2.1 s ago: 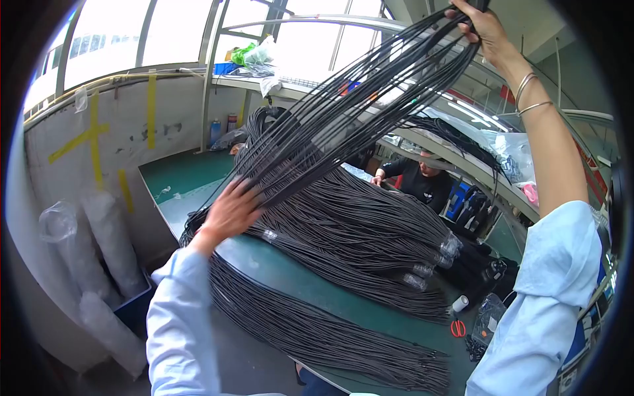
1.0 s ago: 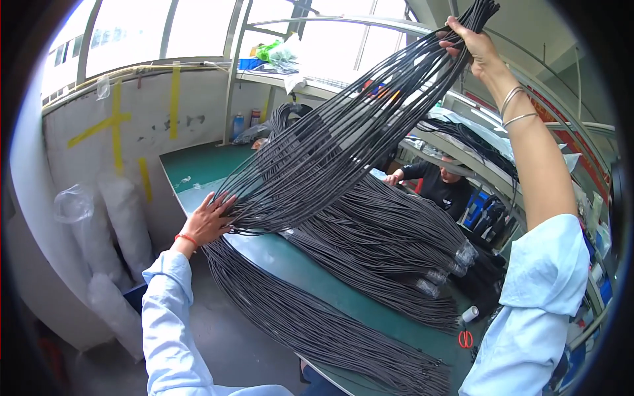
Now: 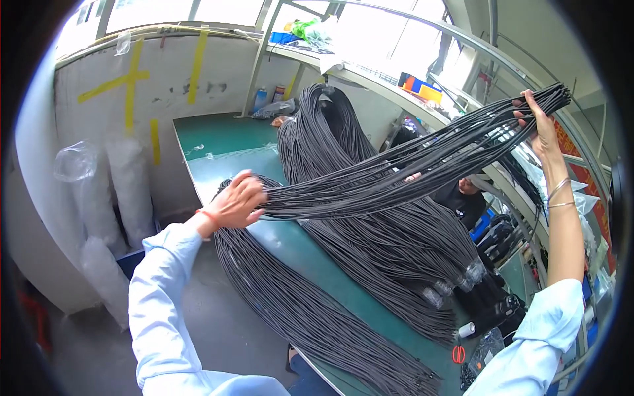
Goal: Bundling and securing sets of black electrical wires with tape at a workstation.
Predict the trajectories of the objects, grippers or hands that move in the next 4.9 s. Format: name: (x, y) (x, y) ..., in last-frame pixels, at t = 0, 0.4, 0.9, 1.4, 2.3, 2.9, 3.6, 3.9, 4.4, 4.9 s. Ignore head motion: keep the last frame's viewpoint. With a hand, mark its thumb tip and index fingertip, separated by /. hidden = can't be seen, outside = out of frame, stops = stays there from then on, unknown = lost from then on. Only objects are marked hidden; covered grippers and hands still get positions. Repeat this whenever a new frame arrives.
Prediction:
bundle of long black wires: (357, 190) (356, 206) (360, 248) (348, 275) (341, 331) (348, 337) (368, 336) (420, 322) (391, 314) (387, 305)
left hand: (261, 212)/(271, 203) (255, 190)/(251, 186) (253, 214)/(256, 200) (277, 288)/(305, 276) (389, 377)/(402, 362) (396, 374)/(406, 363) (442, 354)/(438, 350) (458, 304)/(451, 305) (429, 274)/(413, 290) (428, 263)/(417, 285)
right hand: (527, 90)/(520, 92) (535, 172)/(531, 173) (518, 225)/(512, 224) (491, 264)/(484, 261) (468, 353)/(463, 349) outside/(418, 393) (464, 363)/(478, 334) (525, 245)/(508, 239) (514, 211)/(496, 194) (470, 245)/(463, 226)

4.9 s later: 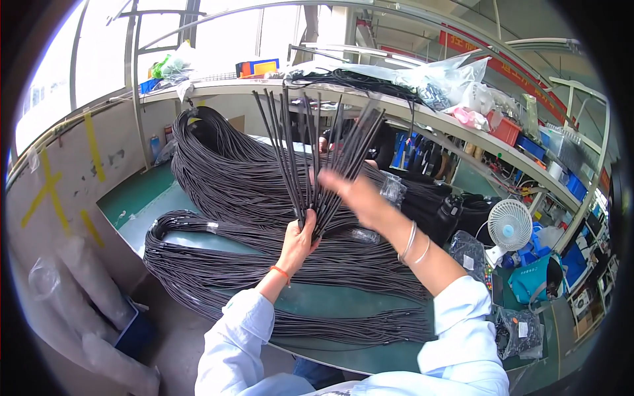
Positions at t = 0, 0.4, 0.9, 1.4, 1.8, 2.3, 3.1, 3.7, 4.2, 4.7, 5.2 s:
bundle of long black wires: (287, 262) (300, 264) (260, 186) (243, 217) (214, 166) (219, 194) (205, 191) (268, 241) (290, 281) (264, 279) (228, 283)
left hand: (310, 209)/(316, 233) (336, 215)/(346, 232) (273, 127)/(286, 129) (237, 157)/(226, 111) (182, 236)/(179, 218) (247, 147)/(238, 122) (185, 247)/(185, 235) (304, 352)/(321, 311) (344, 340)/(356, 322) (366, 313)/(367, 306) (336, 261)/(342, 254)
right hand: (325, 173)/(319, 160) (330, 158)/(315, 159) (294, 40)/(300, 34) (261, 43)/(259, 55) outside outside outside (388, 118)/(387, 123) (418, 269)/(409, 271) (415, 310)/(420, 270) (349, 162)/(339, 151)

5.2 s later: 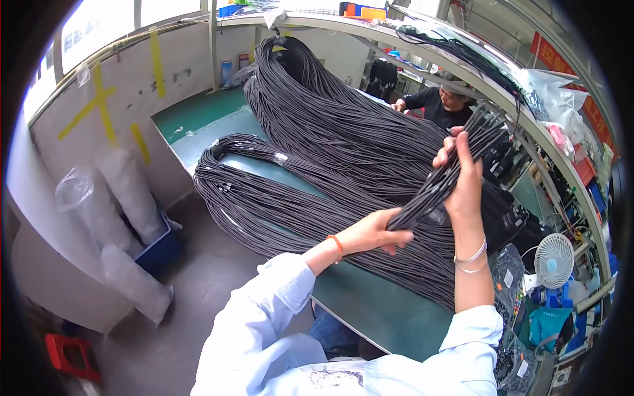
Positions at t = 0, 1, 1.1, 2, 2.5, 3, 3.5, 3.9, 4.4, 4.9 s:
bundle of long black wires: (292, 223) (335, 222) (334, 223) (334, 222) (345, 222) (373, 228) (335, 173) (367, 140) (339, 142) (307, 114)
left hand: (414, 231)/(418, 225) (399, 191)/(390, 210) (396, 189)/(388, 207) (406, 199)/(401, 216) (421, 219)/(421, 244) (442, 195)/(448, 182) (294, 167)/(301, 152) (350, 186)/(351, 158) (356, 116)/(353, 86) (238, 191)/(244, 170)
right hand: (462, 135)/(446, 120) (429, 175)/(422, 148) (428, 172)/(423, 146) (414, 194)/(413, 181) (455, 188)/(431, 160) (470, 166)/(470, 170) (460, 30)/(443, 35) (485, 8)/(474, 19) outside outside

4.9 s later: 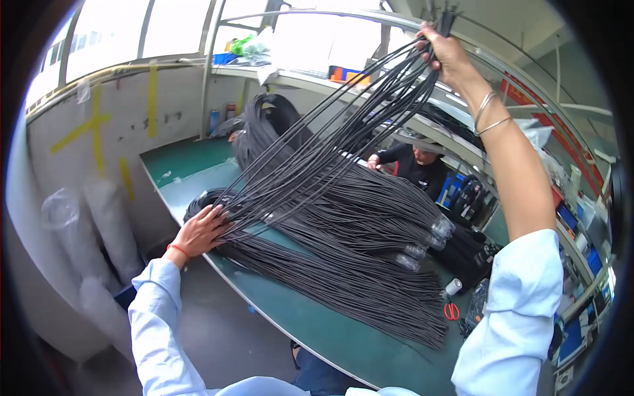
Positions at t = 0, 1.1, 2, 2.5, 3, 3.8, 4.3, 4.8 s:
bundle of long black wires: (297, 178) (280, 262) (282, 271) (283, 271) (283, 273) (353, 304) stops
roll of clear tape: (453, 287) (453, 287) (453, 287) (453, 287) (453, 287) (453, 287) (452, 288) (466, 268)
left hand: (227, 244)/(233, 225) (200, 262)/(205, 251) (219, 258)/(227, 252) (201, 249)/(204, 242) (205, 261)/(209, 253) (283, 305)/(292, 274) (286, 309)/(293, 287) (279, 281)/(270, 256)
right hand: (424, 23)/(419, 36) (511, 183)/(503, 180) (483, 308)/(474, 308) (491, 307)/(483, 305) (482, 326)/(476, 321) (498, 349)/(490, 341) (452, 290)/(456, 280) (469, 271)/(478, 259)

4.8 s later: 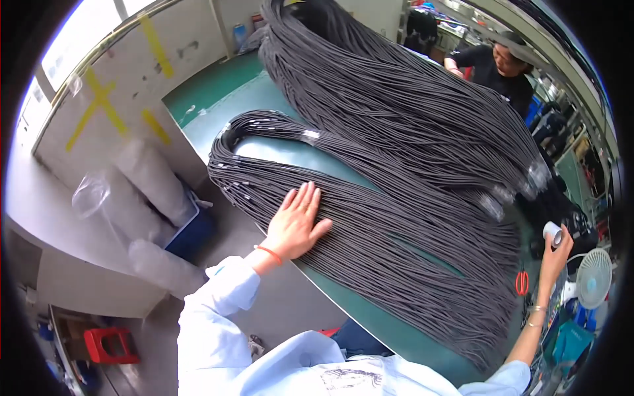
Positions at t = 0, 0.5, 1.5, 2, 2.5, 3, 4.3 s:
bundle of long black wires: (347, 228) (347, 228) (331, 206) (332, 207) (332, 211) (331, 224) (345, 190)
roll of clear tape: (553, 234) (304, 152) (294, 162) (294, 162) (294, 162) (295, 168) (292, 192)
left hand: (330, 223)/(319, 188) (340, 240)/(336, 202) (289, 215)/(302, 175) (282, 187)/(296, 190) (293, 213)/(292, 227) (300, 158)/(304, 147) (287, 209)/(288, 192)
right hand: (553, 237)/(565, 225) (302, 158)/(320, 145) (311, 219)/(317, 189) (307, 216)/(315, 198) (303, 221)/(311, 202) (306, 217)/(307, 206) (321, 189)/(314, 172)

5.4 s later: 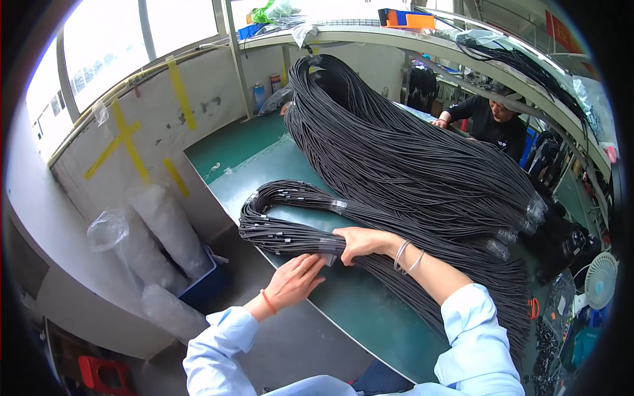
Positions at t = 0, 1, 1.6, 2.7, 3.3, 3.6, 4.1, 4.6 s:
bundle of long black wires: (365, 252) (362, 264) (364, 269) (363, 263) (360, 265) (358, 273) (380, 288) (377, 290)
roll of clear tape: (326, 259) (323, 273) (322, 266) hidden (318, 279) (319, 239) (370, 246) (552, 291)
left hand: (320, 277)/(325, 266) (317, 285)/(327, 272) (322, 231)/(332, 214) (319, 280)/(331, 259) (314, 287)/(326, 265) (326, 255)/(328, 232) (366, 265)/(358, 236) (326, 242)/(319, 245)
right hand: (348, 263)/(339, 248) (341, 278)/(330, 266) (343, 262)/(340, 246) (343, 269)/(330, 243) (341, 271)/(334, 269) (334, 277)/(331, 262) (374, 248)/(377, 236) (548, 296)/(559, 286)

